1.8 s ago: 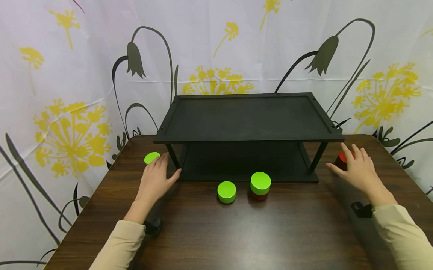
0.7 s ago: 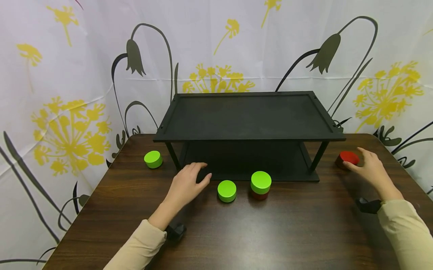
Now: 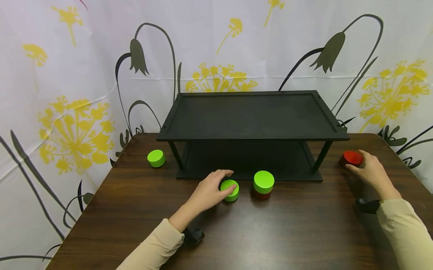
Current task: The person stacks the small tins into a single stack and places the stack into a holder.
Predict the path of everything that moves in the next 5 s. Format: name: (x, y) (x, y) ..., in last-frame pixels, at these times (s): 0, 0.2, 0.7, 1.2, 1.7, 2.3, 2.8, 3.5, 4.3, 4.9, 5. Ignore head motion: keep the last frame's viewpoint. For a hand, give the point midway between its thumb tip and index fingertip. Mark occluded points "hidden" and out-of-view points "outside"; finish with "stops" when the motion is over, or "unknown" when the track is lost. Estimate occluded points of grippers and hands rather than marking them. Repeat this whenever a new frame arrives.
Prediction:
red round tin: (351, 159) (351, 159) (351, 159) (352, 160) (351, 160) (351, 156) (351, 153) (334, 158) (297, 166) (279, 170) (276, 170)
left hand: (226, 179) (232, 180) (242, 181) (250, 181) stops
right hand: (342, 158) (342, 158) (343, 158) (342, 159) (344, 159) (344, 154) (340, 150) (326, 157) (289, 165) (271, 169) (269, 169)

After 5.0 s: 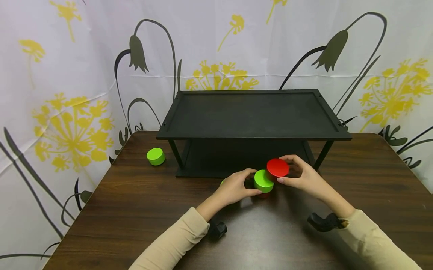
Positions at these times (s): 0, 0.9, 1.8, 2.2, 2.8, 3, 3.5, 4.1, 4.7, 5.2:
red round tin: (277, 170) (268, 173) stops
green round tin: (223, 182) (223, 182) (223, 182) (223, 182) (223, 182) (223, 182) (223, 182) (223, 182) (223, 182) (233, 190)
left hand: (251, 182) (251, 182) (251, 182) (251, 182) (250, 181) (247, 180) (233, 175) (222, 179) (221, 185) (221, 187)
right hand: (269, 169) (260, 172) (261, 171) (260, 171) (260, 174) (261, 175) stops

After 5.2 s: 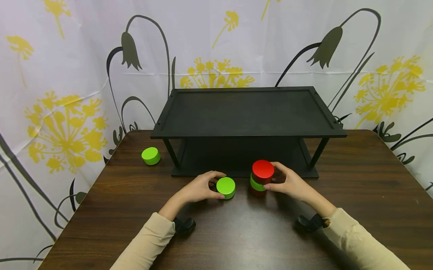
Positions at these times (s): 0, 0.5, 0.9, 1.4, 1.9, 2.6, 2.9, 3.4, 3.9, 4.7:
green round tin: (226, 188) (226, 188) (225, 186) (227, 177) (234, 169) (249, 159) (256, 160) (262, 162) (263, 162) hidden
left hand: (217, 185) (217, 186) (217, 183) (218, 175) (224, 166) (239, 156) (245, 157) (251, 159) (252, 158) unknown

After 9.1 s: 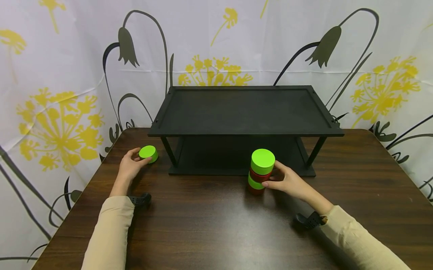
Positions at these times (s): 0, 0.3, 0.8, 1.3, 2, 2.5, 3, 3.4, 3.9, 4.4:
green round tin: (148, 154) (148, 154) (147, 155) (141, 150) (121, 130) (125, 112) (153, 108) (181, 111) (221, 130) (251, 147)
left hand: (138, 152) (139, 152) (138, 152) (130, 147) (111, 128) (115, 110) (142, 105) (170, 109) (210, 129) (240, 145)

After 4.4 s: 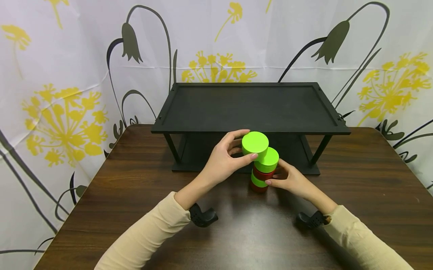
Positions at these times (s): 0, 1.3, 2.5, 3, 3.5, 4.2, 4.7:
green round tin: (268, 160) (268, 160) (268, 160) (268, 160) (266, 165) (263, 166) (259, 166)
green round tin: (255, 146) (268, 150) (269, 151) (269, 151) (268, 151) (264, 152) (260, 151)
left hand: (243, 143) (257, 147) (249, 161) (251, 166) (252, 166) (249, 166) (246, 167)
right hand: (256, 170) (256, 169) (256, 174) (254, 178) (253, 180) (251, 180) (249, 180)

